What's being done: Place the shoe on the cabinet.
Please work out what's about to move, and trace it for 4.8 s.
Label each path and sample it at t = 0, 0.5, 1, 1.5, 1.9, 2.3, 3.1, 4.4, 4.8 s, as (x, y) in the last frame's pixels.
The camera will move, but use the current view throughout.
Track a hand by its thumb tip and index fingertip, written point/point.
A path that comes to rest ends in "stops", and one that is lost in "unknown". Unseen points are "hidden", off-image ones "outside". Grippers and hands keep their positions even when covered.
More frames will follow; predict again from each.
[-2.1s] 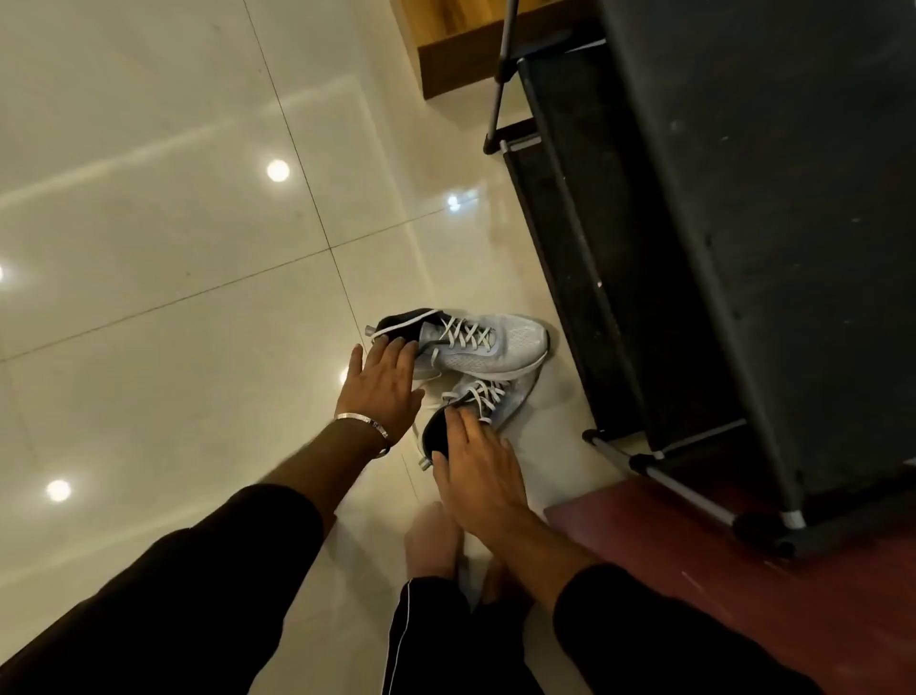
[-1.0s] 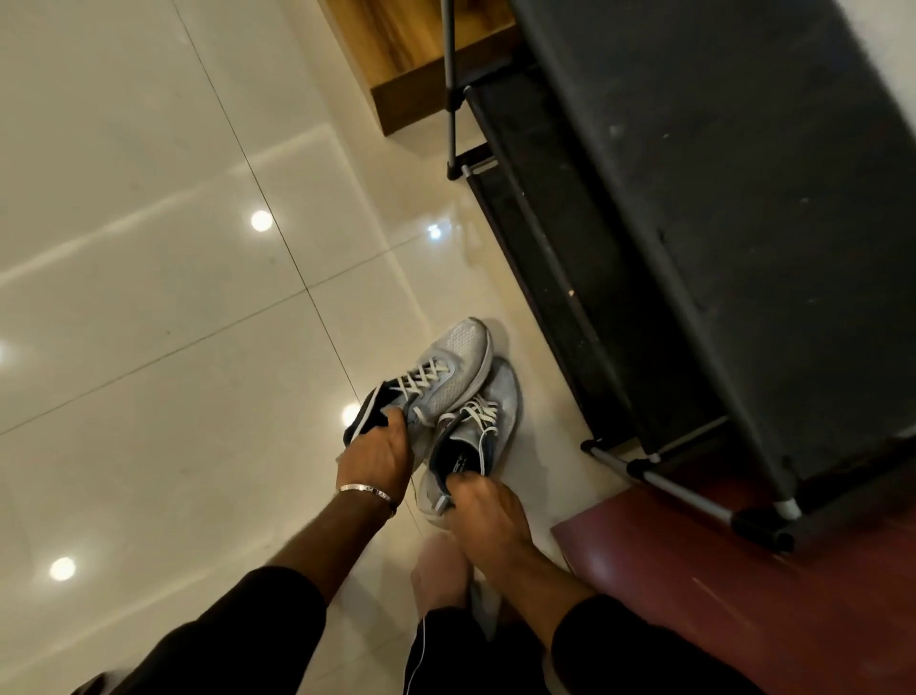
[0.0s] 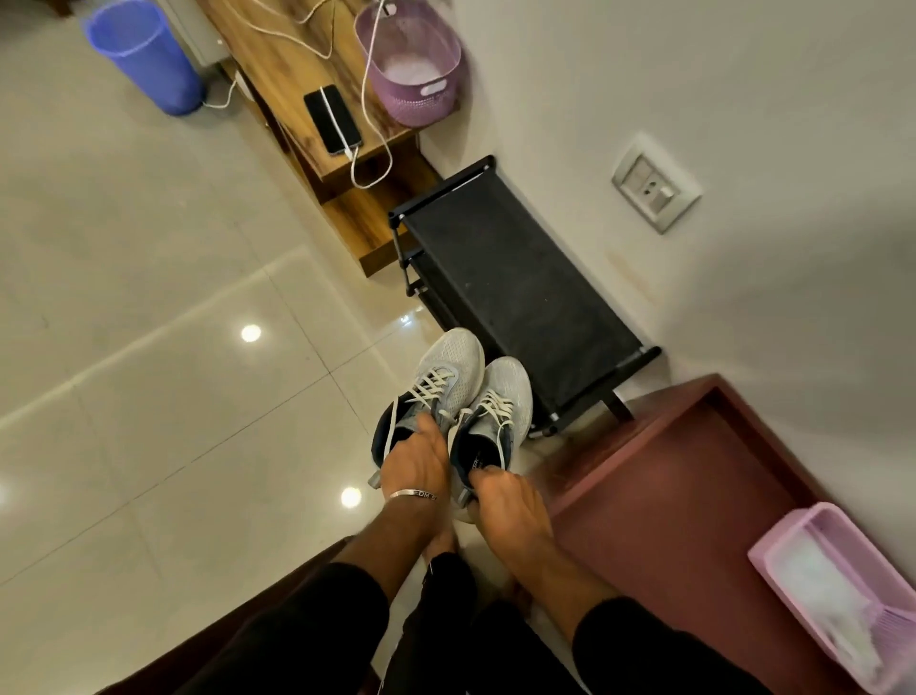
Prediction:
grey sneaker with white laces: (429, 397) (632, 474) (686, 524) (683, 539) (675, 551) (657, 569) (626, 564) (617, 614) (617, 614)
grey sneaker with white laces: (491, 426) (691, 530) (721, 579) (713, 574) (709, 584) (699, 596) (683, 619) stops
left hand: (431, 450)/(423, 421) (613, 541)/(614, 493) (669, 581)/(665, 545) (667, 599)/(671, 566) (657, 599)/(679, 564) (618, 597)/(675, 584) (593, 582)/(647, 571) (705, 619)/(685, 602) (719, 623)/(724, 618)
right hand: (485, 495)/(480, 486) (667, 624)/(650, 610) (682, 672)/(676, 649) (651, 650)/(666, 637) (640, 635)/(677, 623) (648, 639)/(663, 634) (614, 665)/(644, 665) (617, 646)/(645, 648) (619, 646)/(649, 650)

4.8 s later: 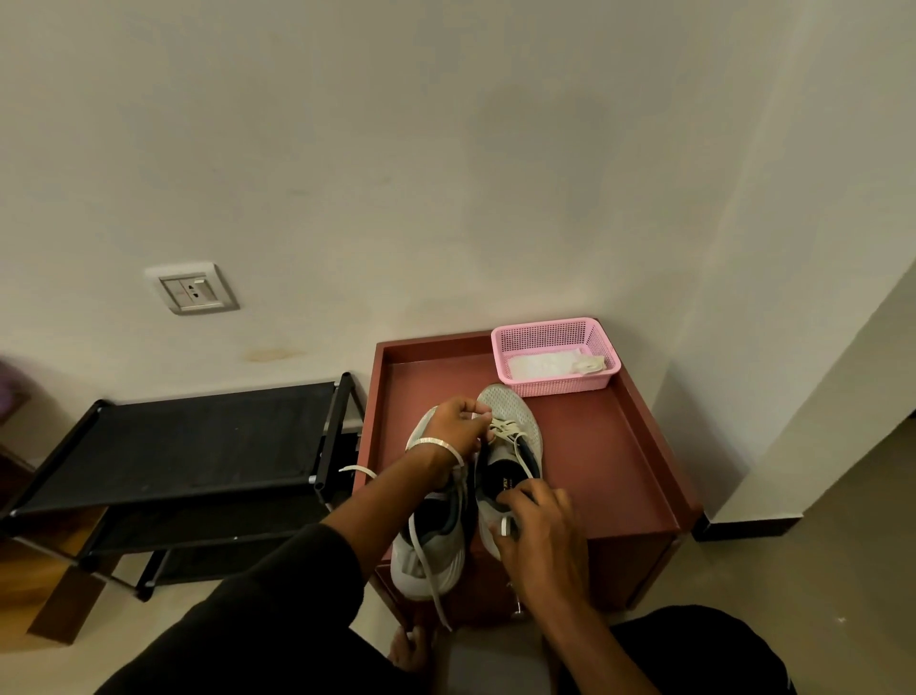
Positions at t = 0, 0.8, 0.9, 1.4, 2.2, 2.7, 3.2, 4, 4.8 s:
grey sneaker with white laces: (432, 504) (432, 504) (429, 492) (431, 486) (419, 466) stops
grey sneaker with white laces: (508, 459) (506, 469) (506, 469) (506, 469) (506, 469) (506, 469) (506, 469) (523, 463) (548, 445)
left hand: (484, 422)/(486, 418) (440, 469)/(423, 435) (428, 513)/(406, 472) (425, 491)/(414, 476) (469, 468)/(456, 436) (528, 416)/(532, 404) (380, 365)/(399, 359) (410, 416)/(432, 411) (521, 482)/(500, 436)
right hand: (490, 534)/(498, 502) (480, 446)/(479, 466) (488, 434)/(480, 452) (488, 408)/(495, 407) (535, 477)/(546, 500) (517, 366)/(517, 405) (546, 466)/(547, 472) (564, 472)/(560, 480) (588, 467)/(581, 471)

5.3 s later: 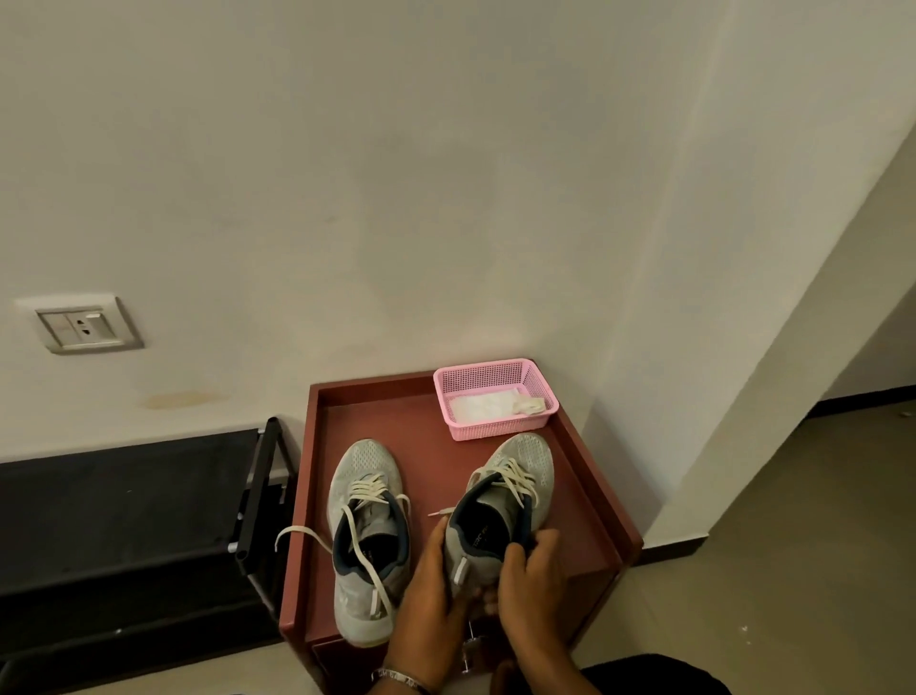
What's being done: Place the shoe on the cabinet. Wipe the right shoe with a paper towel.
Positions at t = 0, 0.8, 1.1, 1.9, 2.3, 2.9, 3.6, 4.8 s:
grey sneaker with white laces: (499, 509) (485, 483) (487, 484) (485, 482) (487, 480) (505, 509) (495, 511) (499, 498)
crumpled white paper towel: (530, 406) (530, 406) (527, 406) (536, 390) (564, 450) (558, 450) (527, 484) (471, 523)
left hand: (477, 575)/(456, 511) (488, 527)/(454, 464) (491, 525)/(464, 473) (490, 526)/(475, 482) (487, 538)/(478, 516) (478, 494)/(473, 509) (462, 499)/(458, 519) (449, 500)/(458, 513)
right hand: (517, 547)/(521, 543) (514, 460)/(516, 452) (531, 419)/(528, 397) (544, 381)/(545, 387) (577, 447)/(569, 443) (566, 442)/(570, 433) (531, 496)/(521, 465) (476, 541)/(455, 496)

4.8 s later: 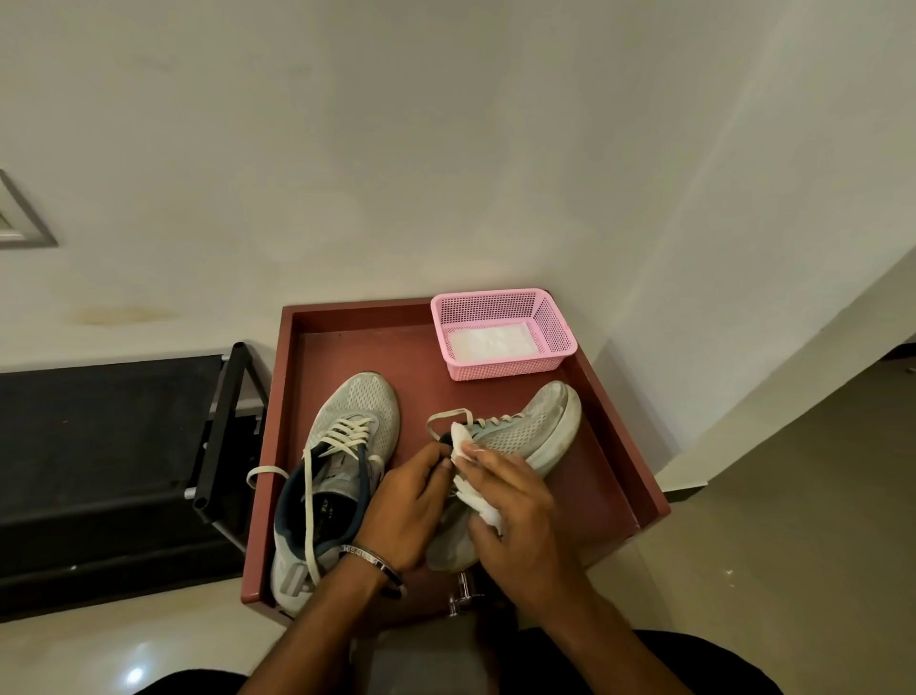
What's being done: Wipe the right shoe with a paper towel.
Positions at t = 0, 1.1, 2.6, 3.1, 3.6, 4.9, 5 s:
crumpled white paper towel: (472, 480) (529, 440) (480, 461) (488, 456) (491, 452) (483, 454) (478, 462)
right hand: (481, 507)/(458, 455) (516, 451)/(523, 422) (500, 472)/(487, 448) (491, 476)/(477, 460) (505, 455)/(493, 444) (493, 462)/(483, 450) (497, 465)/(485, 451)

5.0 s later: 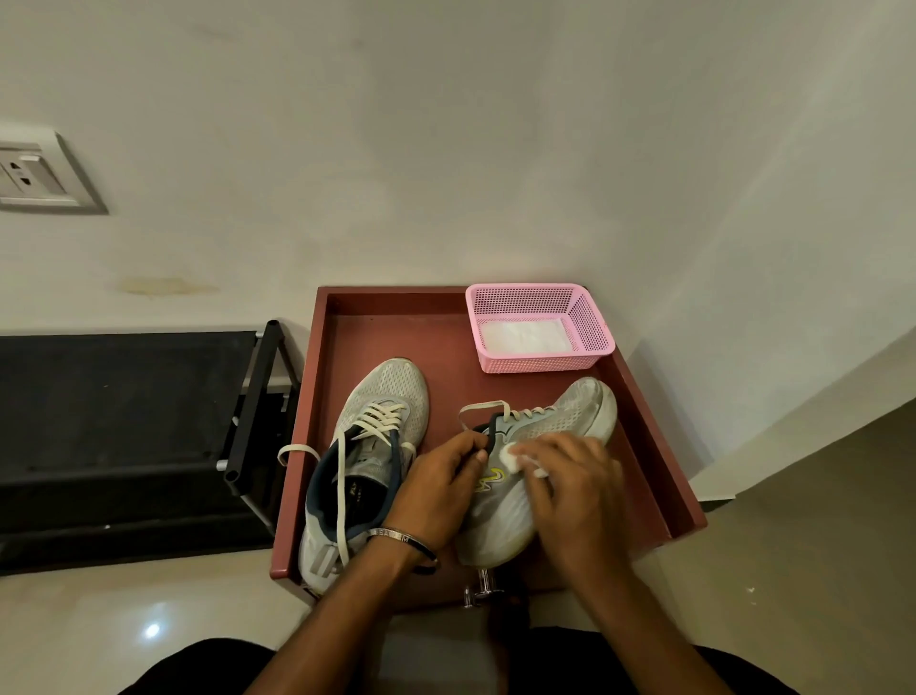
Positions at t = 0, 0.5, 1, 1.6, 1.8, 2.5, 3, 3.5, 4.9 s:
crumpled white paper towel: (514, 459) (501, 473) (517, 459) (500, 498) (502, 501) (494, 534) (481, 531) (483, 519) (473, 560)
left hand: (482, 453)/(494, 459) (481, 451)/(490, 463) (480, 452)/(488, 465) (485, 451)/(491, 468) (486, 454)/(484, 475) (490, 458)/(500, 466) (484, 447)/(494, 472) (469, 421)/(497, 458) (490, 466)/(504, 459)
right hand: (531, 462)/(519, 448) (520, 480)/(509, 462) (534, 465)/(515, 455) (513, 493)/(496, 496) (515, 500)/(494, 498) (496, 536)/(491, 532) (475, 509)/(467, 498) (477, 507)/(467, 500) (490, 540)/(483, 533)

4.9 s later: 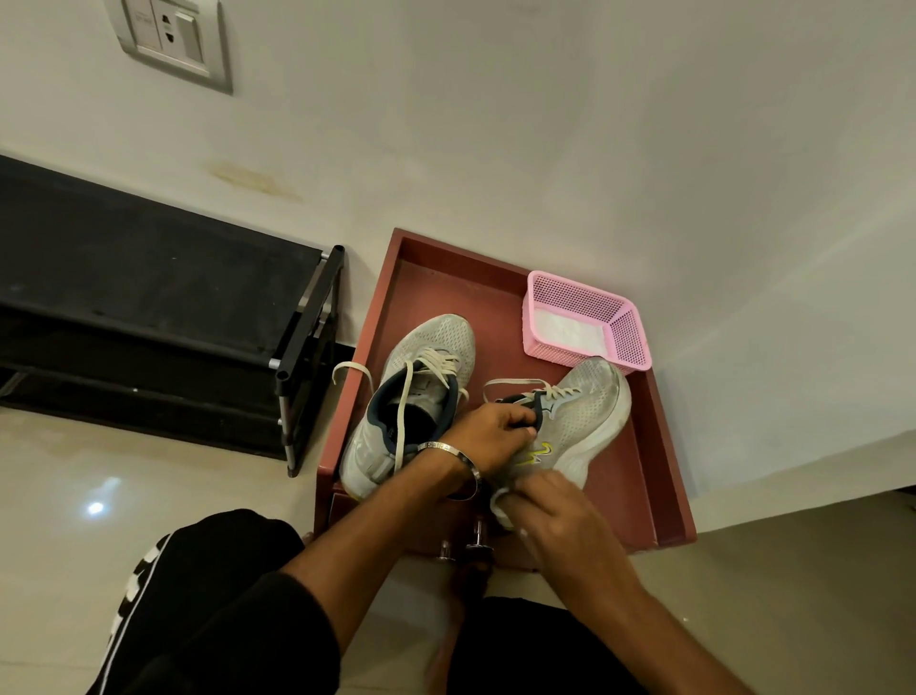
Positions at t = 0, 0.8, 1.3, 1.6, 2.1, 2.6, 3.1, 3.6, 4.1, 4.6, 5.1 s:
crumpled white paper towel: (501, 507) (514, 511) (515, 528) (522, 512) (531, 475) (524, 452) (514, 472) (507, 490) (500, 475) (521, 456) (540, 466)
left hand: (532, 433)/(539, 432) (529, 434)/(540, 429) (532, 433)/(542, 426) (532, 433)/(542, 429) (527, 427)/(536, 440) (533, 380)/(541, 420) (536, 376)/(534, 425) (532, 365)/(541, 421) (523, 352)/(543, 420) (523, 360)/(545, 412) (526, 361)/(550, 397)
right hand: (522, 494)/(515, 487) (542, 499)/(528, 499) (551, 523)/(527, 517) (563, 510)/(535, 498) (525, 461)/(519, 455) (538, 450)/(531, 445) (524, 476)/(516, 470) (538, 471)/(524, 468) (518, 461)/(513, 458) (532, 460)/(524, 460) (548, 468)/(539, 465)

